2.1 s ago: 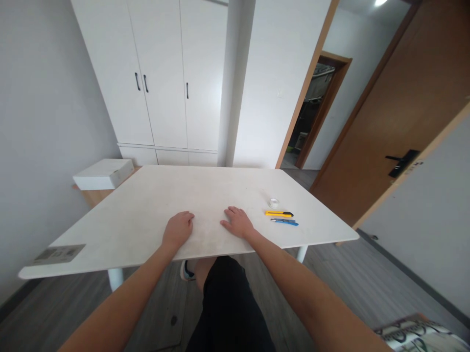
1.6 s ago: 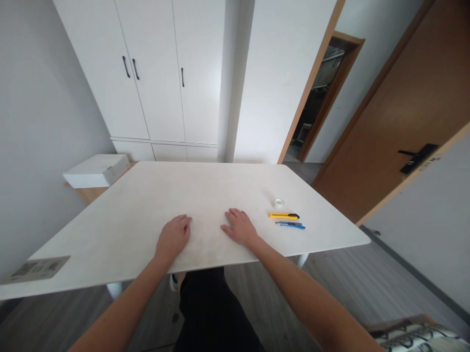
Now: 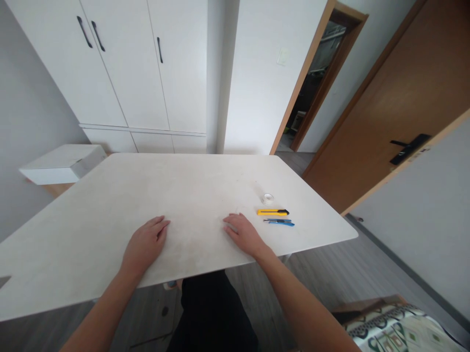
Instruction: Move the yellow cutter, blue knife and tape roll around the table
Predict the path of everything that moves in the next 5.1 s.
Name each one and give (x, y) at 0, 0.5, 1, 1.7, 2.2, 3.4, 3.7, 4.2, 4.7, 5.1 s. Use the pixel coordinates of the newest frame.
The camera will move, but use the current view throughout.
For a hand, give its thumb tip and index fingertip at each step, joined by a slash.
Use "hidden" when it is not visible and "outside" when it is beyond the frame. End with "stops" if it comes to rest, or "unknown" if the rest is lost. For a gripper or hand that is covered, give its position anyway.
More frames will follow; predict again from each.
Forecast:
yellow box cutter: (272, 212) (272, 212) (269, 211) (273, 195) (197, 185) (70, 241) stops
blue utility knife: (279, 222) (275, 221) (272, 213) hidden hidden (96, 218) stops
small white tape roll: (268, 198) (268, 198) (268, 198) (269, 198) (196, 191) (138, 208) (122, 213) stops
right hand: (227, 226)/(223, 222) (280, 222)/(273, 219) (276, 215)/(269, 211) (270, 201)/(274, 190) (197, 194)/(199, 185) (86, 212)/(90, 201) (178, 196)/(178, 194) (235, 220)/(239, 207) stops

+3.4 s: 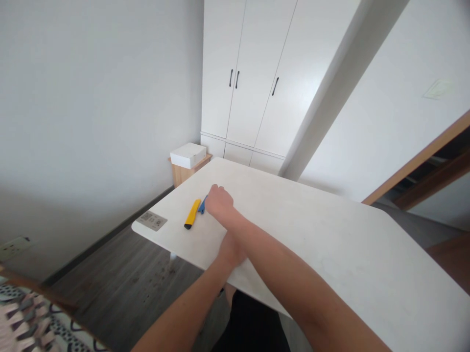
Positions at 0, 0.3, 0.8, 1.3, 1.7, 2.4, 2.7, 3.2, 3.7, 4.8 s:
small white tape roll: (233, 210) (222, 208) stops
right hand: (211, 200)/(212, 192) (272, 216)/(269, 213) (320, 272)/(325, 258) stops

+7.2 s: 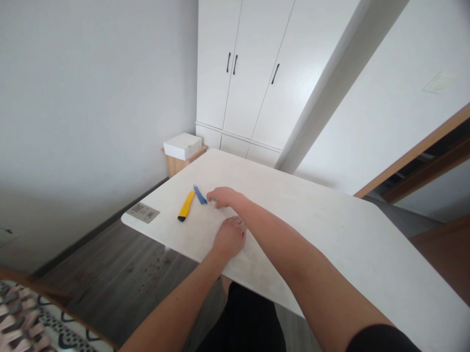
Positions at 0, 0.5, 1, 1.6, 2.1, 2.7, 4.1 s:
yellow box cutter: (187, 205) (187, 205) (187, 205) (187, 205) (187, 205) (187, 205) (199, 198)
small white tape roll: (212, 202) (212, 203) (267, 218) (277, 249) (283, 249) stops
right hand: (216, 206)/(209, 202) (216, 208)/(208, 202) (269, 221)/(262, 213) (279, 258)/(270, 240) (318, 255)/(313, 243) (323, 267)/(326, 256) (202, 206)/(203, 200)

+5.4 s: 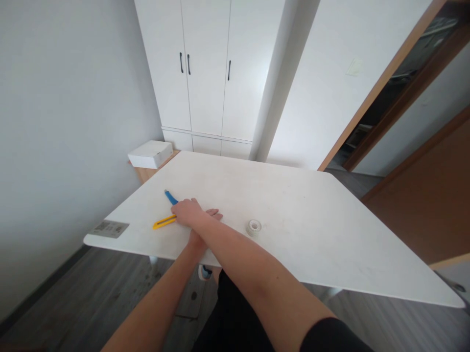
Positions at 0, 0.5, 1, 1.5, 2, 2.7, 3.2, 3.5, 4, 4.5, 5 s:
yellow box cutter: (170, 220) (173, 220) (173, 220) (173, 220) (173, 220) (212, 203) (310, 227) stops
blue utility knife: (172, 198) (172, 198) (172, 198) (172, 198) (172, 198) (172, 198) (172, 198) (172, 198) (168, 197) (225, 195) (318, 238)
small white tape roll: (254, 227) (251, 225) (286, 215) (305, 212) (310, 213) stops
right hand: (175, 218)/(174, 217) (251, 233)/(244, 214) (289, 223)/(283, 212) (307, 221)/(302, 212) (256, 208)/(252, 204) (221, 204)/(218, 204) (319, 231)/(311, 225) (298, 223)/(294, 219) (165, 206)/(172, 197) (229, 196)/(226, 196) (323, 242)/(318, 237)

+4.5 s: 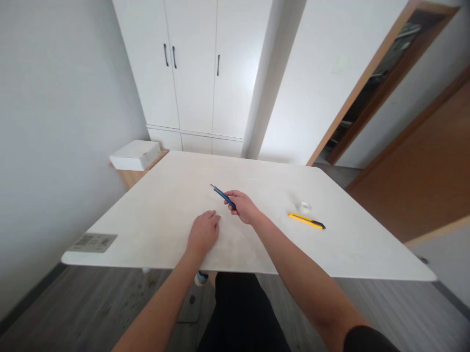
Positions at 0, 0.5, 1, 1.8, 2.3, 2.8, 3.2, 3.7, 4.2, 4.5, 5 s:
blue utility knife: (224, 197) (318, 233) (358, 237) (358, 237) (358, 237) (358, 237) (358, 237) (358, 237) (358, 237) (358, 237) (327, 230)
right hand: (227, 196)/(223, 197) (320, 235)/(314, 231) (299, 227)/(292, 226) (248, 241)/(247, 222) (248, 241)/(247, 223) (248, 241)/(247, 223) (248, 241)/(247, 223) (248, 241)/(247, 223) (249, 240)/(247, 223) (266, 238)/(260, 233) (314, 231)/(308, 228)

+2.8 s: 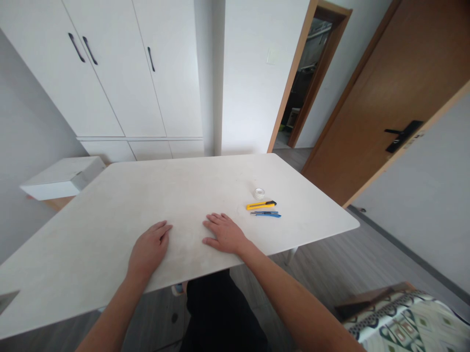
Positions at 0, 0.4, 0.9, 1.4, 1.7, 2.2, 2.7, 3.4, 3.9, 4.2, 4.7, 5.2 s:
yellow box cutter: (261, 205) (261, 205) (261, 205) (261, 205) (261, 205) (261, 205) (259, 208) (258, 190) (166, 193) (126, 216) (87, 240) (102, 243)
blue utility knife: (266, 214) (266, 214) (266, 214) (266, 214) (266, 214) (266, 211) (264, 213) (259, 188) (160, 192) (118, 214) (86, 234) (109, 230)
small white tape roll: (260, 194) (260, 194) (260, 194) (260, 194) (260, 194) (260, 194) (260, 194) (255, 188) (168, 201) (155, 207) (132, 218) (132, 218)
right hand: (203, 242)/(202, 223) (203, 241)/(203, 223) (203, 241)/(203, 223) (204, 241)/(203, 223) (221, 233)/(216, 229) (268, 213)/(262, 211) (267, 213)/(262, 207) (256, 197)/(259, 187) (166, 205)/(167, 193) (128, 226)/(131, 213) (94, 245)/(100, 235) (162, 220)/(163, 217)

